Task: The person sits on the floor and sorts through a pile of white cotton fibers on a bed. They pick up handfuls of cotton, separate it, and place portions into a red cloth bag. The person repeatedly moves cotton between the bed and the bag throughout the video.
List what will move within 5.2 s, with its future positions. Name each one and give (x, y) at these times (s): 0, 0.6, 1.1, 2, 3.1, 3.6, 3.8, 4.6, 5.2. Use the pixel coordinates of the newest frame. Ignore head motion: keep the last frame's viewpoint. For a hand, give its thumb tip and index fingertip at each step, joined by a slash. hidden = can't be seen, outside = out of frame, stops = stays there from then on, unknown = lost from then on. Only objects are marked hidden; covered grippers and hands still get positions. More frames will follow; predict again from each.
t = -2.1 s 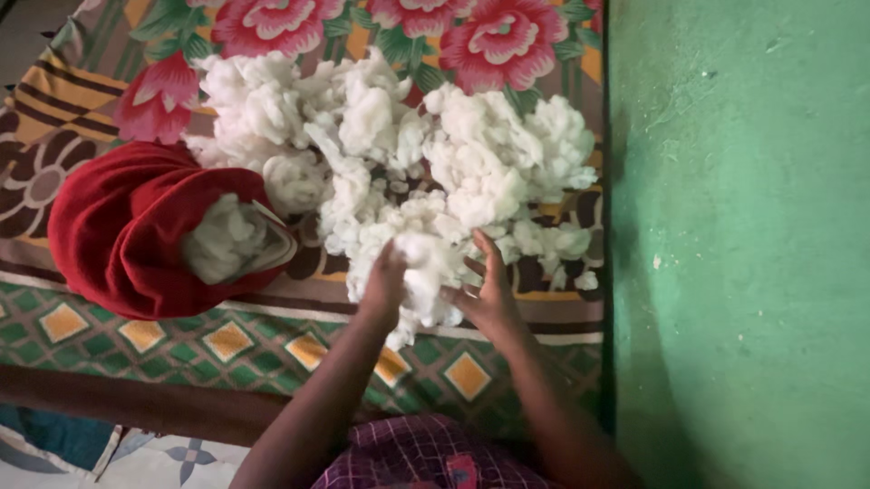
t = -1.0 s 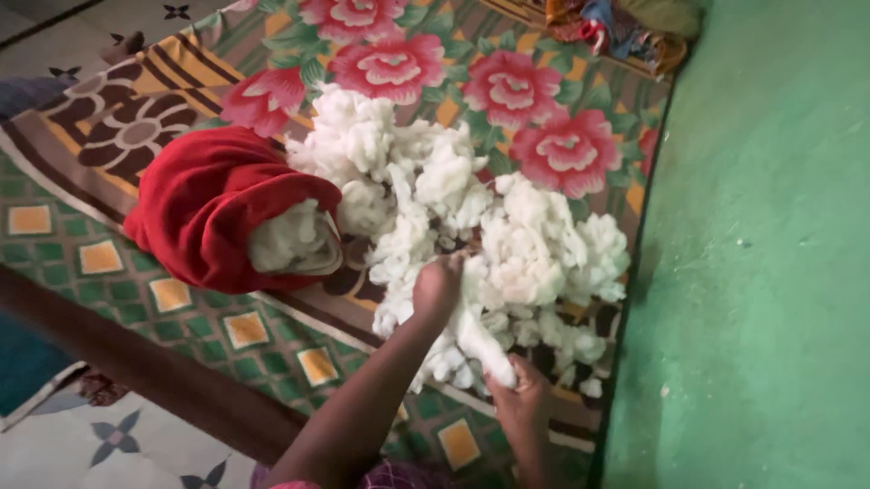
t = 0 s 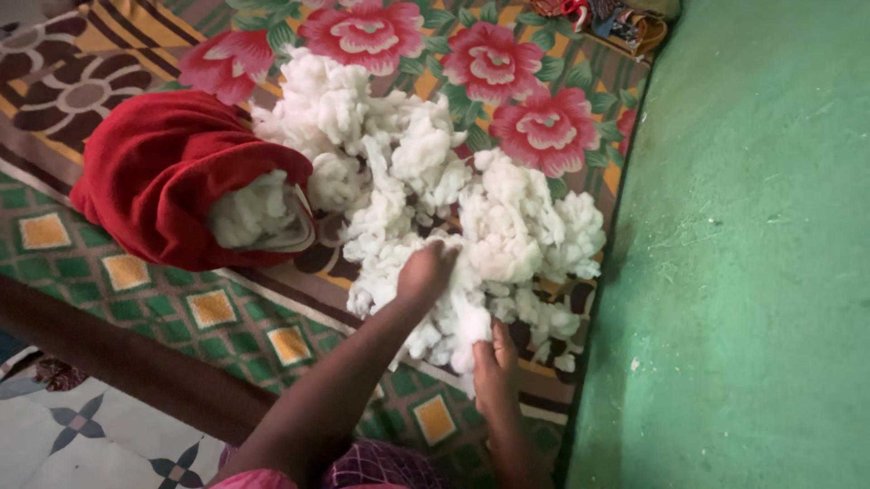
handful of white cotton: (466, 310) (487, 313) (465, 322) (473, 337) (490, 307) (460, 316) (444, 323) (469, 323) (444, 309)
left hand: (458, 251)/(445, 251) (437, 246)/(420, 245) (447, 264)/(435, 270) (394, 247)/(381, 247) (460, 295)/(477, 292) (470, 306)/(459, 290) (448, 280)/(439, 272) (473, 297)/(468, 295) (438, 265)/(428, 262)
right hand: (480, 341)/(477, 318) (506, 330)/(516, 314) (463, 347)/(462, 336) (477, 350)/(484, 329) (480, 320)/(500, 297) (451, 339)/(475, 306) (447, 341)/(451, 310) (494, 326)/(493, 315) (452, 327)/(463, 308)

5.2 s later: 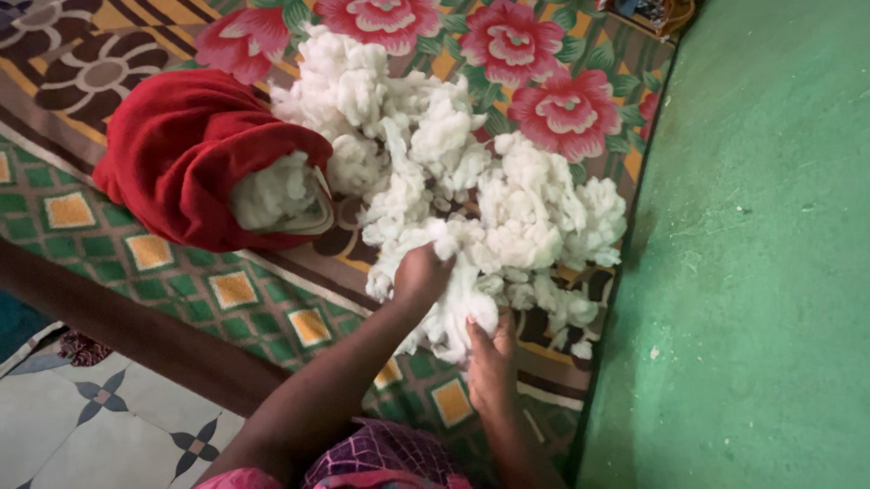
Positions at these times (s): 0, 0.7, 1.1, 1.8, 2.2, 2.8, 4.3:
red cloth bag: (209, 160) (209, 160) (209, 160) (209, 160) (209, 160) (209, 160) (209, 131)
handful of white cotton: (462, 302) (479, 298) (467, 302) (475, 302) (471, 318) (382, 291) (295, 177)
left hand: (455, 258)/(444, 254) (481, 305)/(462, 247) (465, 285)/(454, 263) (472, 292)/(454, 277) (479, 362)/(478, 313) (379, 293)/(376, 273) (303, 179)/(311, 155)
right hand: (471, 321)/(482, 301) (497, 318)/(500, 301) (459, 343)/(470, 304) (507, 321)/(488, 307) (491, 320)/(479, 303) (394, 296)/(421, 275) (273, 215)/(283, 188)

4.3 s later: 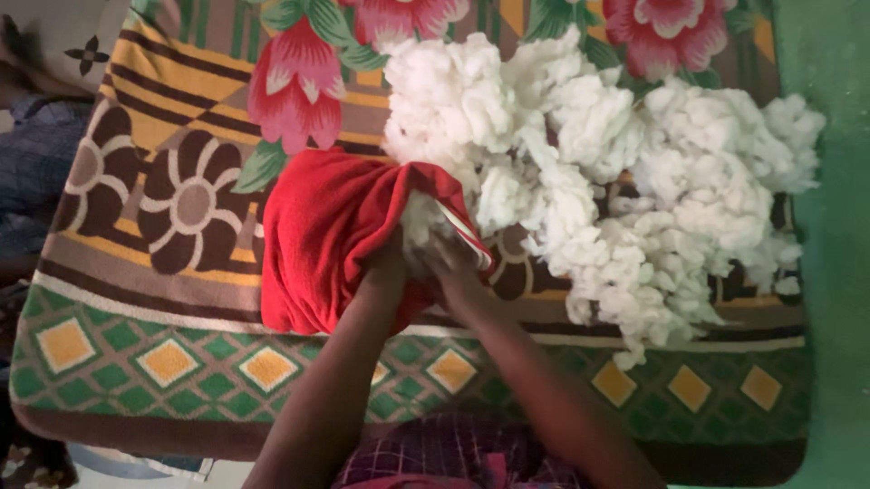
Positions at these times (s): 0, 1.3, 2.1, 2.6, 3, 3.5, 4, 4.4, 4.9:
red cloth bag: (356, 242) (447, 240) (467, 289) (499, 295) (462, 287) (503, 309) (491, 291) (500, 287) (509, 290)
handful of white cotton: (421, 231) (474, 239) (466, 279) (464, 278) hidden hidden hidden hidden hidden
left hand: (428, 228)/(421, 198) (478, 227)/(470, 164) (451, 322)/(458, 246) (477, 266)/(462, 218) (461, 257)/(448, 237) (591, 421)/(609, 392) (446, 221)/(427, 199) (470, 268)/(446, 199) (482, 343)/(440, 320)
right hand: (422, 279)/(418, 249) (500, 288)/(515, 224) (513, 303)/(511, 286) (468, 302)/(475, 249) (439, 293)/(442, 254) (449, 292)/(447, 259) (471, 282)/(457, 248) (517, 320)/(504, 281) (518, 312)/(527, 282)

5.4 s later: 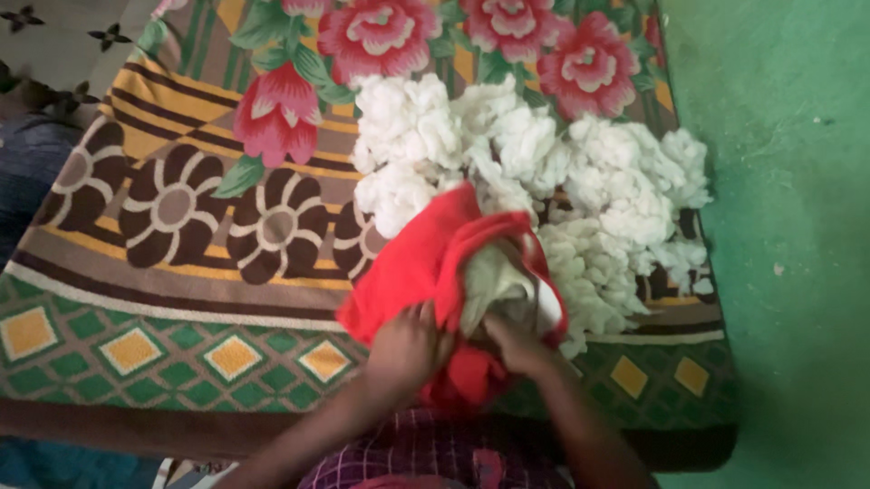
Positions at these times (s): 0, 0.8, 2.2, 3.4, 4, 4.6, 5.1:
red cloth bag: (446, 292) (430, 280) (405, 254) (394, 281) (397, 272) (406, 296) (357, 247)
left hand: (452, 335)/(435, 314) (470, 340)/(472, 307) (365, 317)/(383, 315) (427, 269)/(428, 250) (455, 355)/(459, 342) (358, 241)/(354, 238) (403, 294)/(392, 245)
right hand: (483, 349)/(471, 320) (442, 329)/(440, 300) (396, 284)/(393, 258) (395, 357)/(387, 329) (437, 348)/(431, 319) (436, 343)/(431, 316) (404, 301)/(401, 276)

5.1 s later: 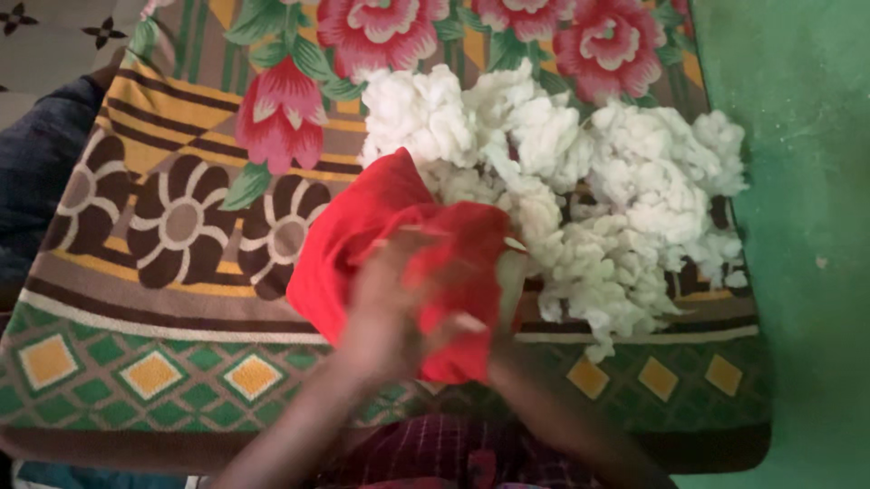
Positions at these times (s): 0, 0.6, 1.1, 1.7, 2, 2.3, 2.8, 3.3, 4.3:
handful of white cotton: hidden hidden hidden hidden hidden (642, 227) (615, 282) (581, 299) (577, 347)
left hand: (453, 312)/(438, 261) (394, 260)/(416, 218) (465, 307)/(465, 281) (494, 303)/(488, 302) (552, 329)/(541, 315) (584, 341)/(579, 324) (620, 321)/(600, 293) (575, 316)/(569, 300) (602, 347)/(593, 335)
right hand: (435, 307)/(430, 282) (468, 325)/(463, 300) (493, 322)/(492, 308) (579, 316)/(587, 300) (631, 280)/(634, 269) (641, 252)/(641, 236) (637, 299)/(631, 284) (597, 333)/(592, 317) (603, 330)/(597, 314)

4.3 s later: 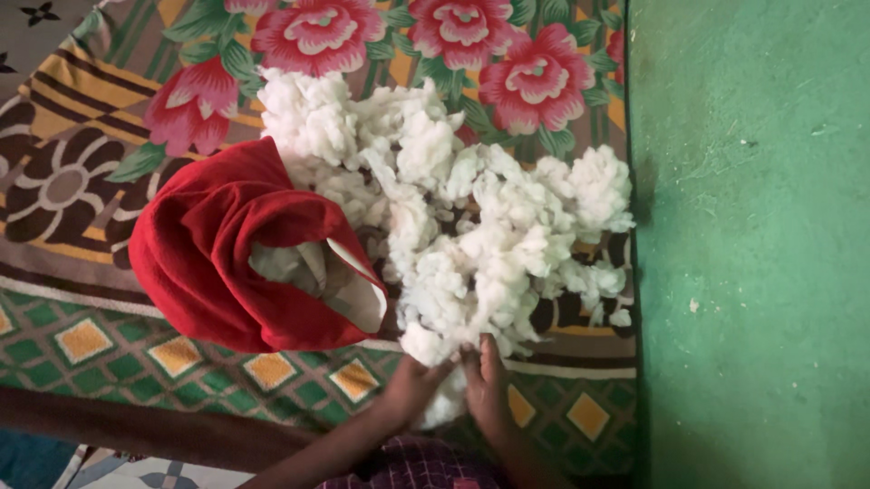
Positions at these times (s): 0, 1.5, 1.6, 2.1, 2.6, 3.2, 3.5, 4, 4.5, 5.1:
handful of white cotton: (438, 360) (479, 351) (474, 347) (460, 400) (463, 393) (473, 373) (454, 320) (511, 226) (494, 236) (520, 272)
left hand: (458, 363)/(459, 352) (457, 398)/(461, 368) (450, 390)/(445, 347) (468, 386)/(466, 360) (463, 377)/(457, 354) (447, 355)/(443, 339) (450, 304)/(456, 299) (495, 231)/(492, 221) (479, 244)/(479, 245) (489, 285)/(485, 287)
right hand: (466, 347)/(468, 332) (550, 300)/(544, 269) (547, 310)/(540, 278) (481, 361)/(480, 336) (561, 316)/(559, 315) (584, 300)/(566, 305) (474, 315)/(487, 289) (548, 204)/(558, 190) (494, 241)/(502, 229) (576, 238)/(578, 228)

